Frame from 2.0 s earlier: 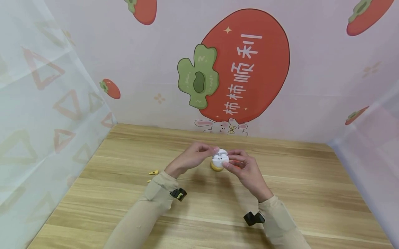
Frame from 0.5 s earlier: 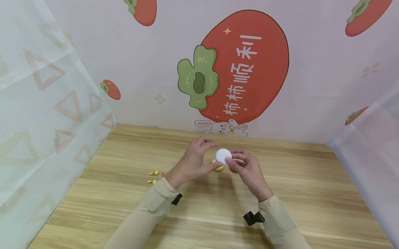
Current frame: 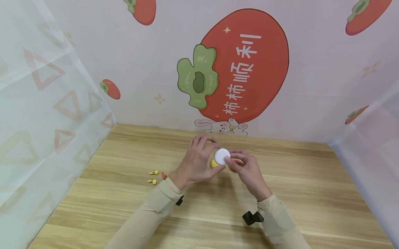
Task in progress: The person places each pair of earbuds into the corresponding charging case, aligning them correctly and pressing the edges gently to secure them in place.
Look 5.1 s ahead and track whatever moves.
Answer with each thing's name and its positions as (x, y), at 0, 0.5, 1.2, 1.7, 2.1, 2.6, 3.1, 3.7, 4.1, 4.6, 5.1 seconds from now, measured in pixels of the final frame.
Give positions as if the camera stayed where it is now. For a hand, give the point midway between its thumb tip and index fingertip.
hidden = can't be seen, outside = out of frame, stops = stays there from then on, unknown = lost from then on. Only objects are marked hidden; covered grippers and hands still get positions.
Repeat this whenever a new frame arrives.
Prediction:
white round earbud case: (222, 156) (216, 157) (200, 157) (197, 160) stops
left hand: (223, 158) (217, 159) (201, 159) (198, 163) (197, 162) (197, 159) (189, 149) (179, 146) stops
right hand: (224, 159) (224, 159) (229, 161) (229, 162) (227, 163) (224, 163) (221, 164) (218, 165) stops

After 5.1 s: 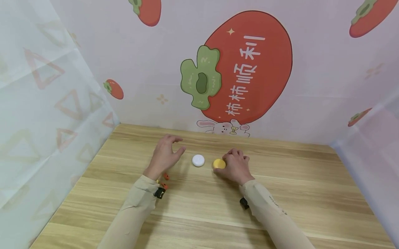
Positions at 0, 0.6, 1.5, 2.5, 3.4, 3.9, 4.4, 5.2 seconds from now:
yellow round earbud case: (219, 164) (219, 164) (224, 159) (222, 162) (220, 156) (221, 150) (223, 151) (225, 152)
left hand: (183, 145) (186, 145) (206, 151) (219, 160) (218, 155) (219, 149) (221, 149) (221, 153)
right hand: (218, 166) (218, 166) (224, 162) (220, 165) (223, 160) (227, 156) stops

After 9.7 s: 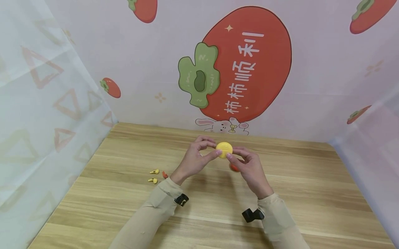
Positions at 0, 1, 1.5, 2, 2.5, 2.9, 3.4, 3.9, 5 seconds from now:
left hand: (220, 152) (221, 153) (223, 150) (225, 150) (223, 149) (223, 147) (222, 146) (200, 140) (163, 158)

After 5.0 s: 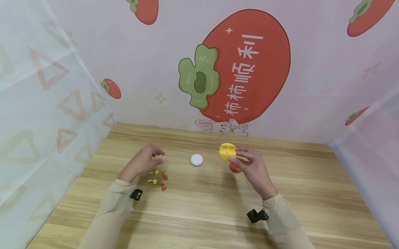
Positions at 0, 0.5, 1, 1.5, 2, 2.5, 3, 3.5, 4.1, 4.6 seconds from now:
yellow earbud: (155, 172) (155, 172) (156, 172) (157, 172) (157, 172) (160, 163) (166, 157) (174, 153) (186, 146) (193, 145)
left hand: (163, 159) (159, 168) (157, 171) (158, 173) (157, 172) (159, 164) (166, 157) (175, 153) (186, 147) (192, 145)

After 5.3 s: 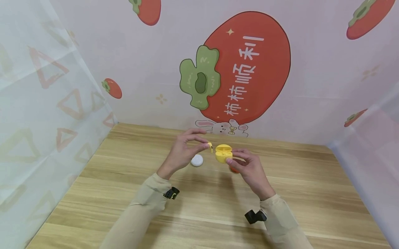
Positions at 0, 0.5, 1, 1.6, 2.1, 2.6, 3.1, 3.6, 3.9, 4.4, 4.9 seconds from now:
yellow earbud: (210, 146) (214, 145) (219, 147) (221, 151) (222, 152) (222, 152) (223, 152) (222, 153) (223, 153) (223, 153) hidden
left hand: (209, 146) (214, 145) (217, 146) (219, 151) (219, 152) (217, 151) (200, 148) (178, 148) (170, 152) (160, 166) (154, 181)

